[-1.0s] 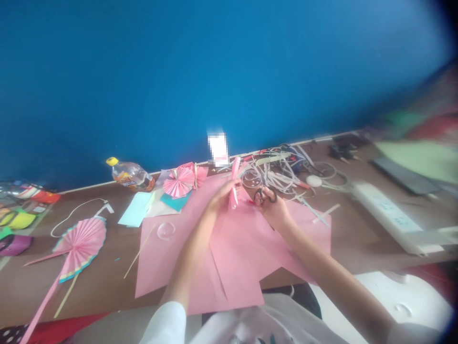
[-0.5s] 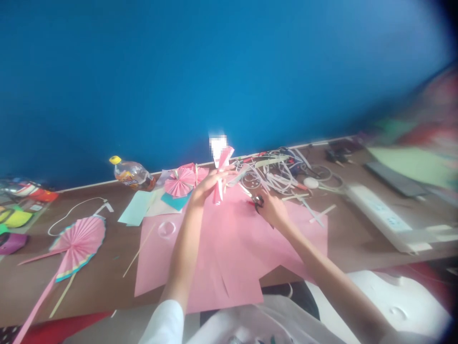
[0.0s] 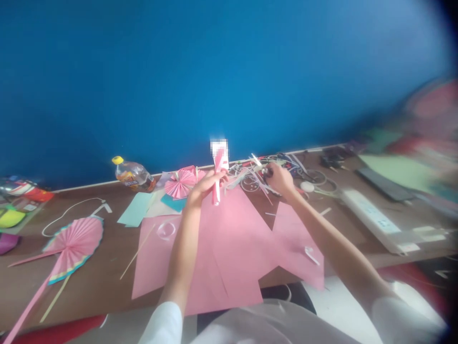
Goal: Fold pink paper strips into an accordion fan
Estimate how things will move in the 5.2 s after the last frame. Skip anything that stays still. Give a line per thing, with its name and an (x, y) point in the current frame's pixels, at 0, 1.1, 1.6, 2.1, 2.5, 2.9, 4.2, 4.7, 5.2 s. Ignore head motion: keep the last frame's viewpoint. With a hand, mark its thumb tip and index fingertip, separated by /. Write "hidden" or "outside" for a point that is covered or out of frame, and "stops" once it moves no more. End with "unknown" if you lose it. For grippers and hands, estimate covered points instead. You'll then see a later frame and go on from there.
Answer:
pink accordion-folded paper bundle: (218, 176) (225, 181) (227, 186) (233, 192) (237, 188) (233, 181) (234, 175) stops
left hand: (226, 172)/(228, 173) (227, 170)/(237, 172) (229, 174)/(235, 182) (240, 183)/(247, 185) (237, 187)/(246, 192) (230, 183)/(235, 191) (237, 173)/(239, 168) (239, 173)/(240, 172) (238, 174)/(235, 176)
right hand: (268, 175)/(267, 169) (274, 179)/(268, 178) (236, 176)/(233, 175) (243, 170)/(242, 173) (253, 168)/(253, 172) unknown

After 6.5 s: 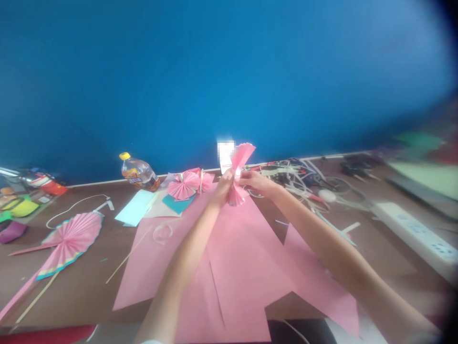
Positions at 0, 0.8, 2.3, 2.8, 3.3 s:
right hand: (235, 181)/(236, 182) (240, 180)/(239, 179) (240, 178)/(240, 180) (238, 179)/(239, 181) (244, 178)/(249, 184)

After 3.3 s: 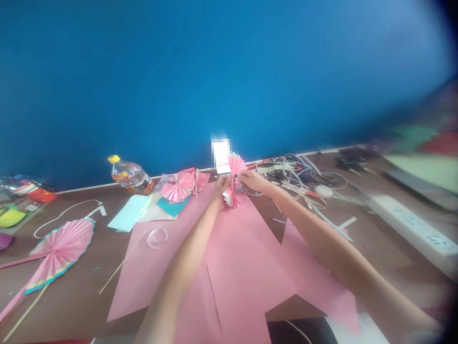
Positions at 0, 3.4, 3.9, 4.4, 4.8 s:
right hand: (240, 178)/(245, 183) (248, 172)/(247, 172) (239, 171)/(239, 172) (242, 173)/(242, 174) (241, 174)/(242, 175)

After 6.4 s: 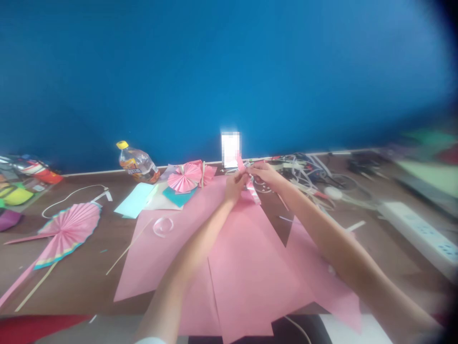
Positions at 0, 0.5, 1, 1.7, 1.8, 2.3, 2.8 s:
left hand: (248, 175)/(250, 169) (247, 174)/(246, 176) stops

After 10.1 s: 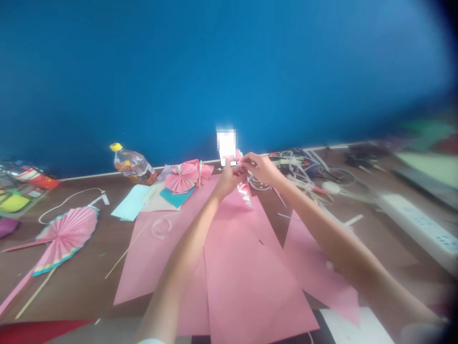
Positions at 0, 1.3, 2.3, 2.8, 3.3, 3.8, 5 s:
right hand: (245, 164)/(241, 163) (248, 171)/(252, 176) (248, 172)/(249, 176) (248, 174)/(249, 176) (248, 176)/(245, 177) (244, 174)/(245, 176) (250, 170)/(249, 174)

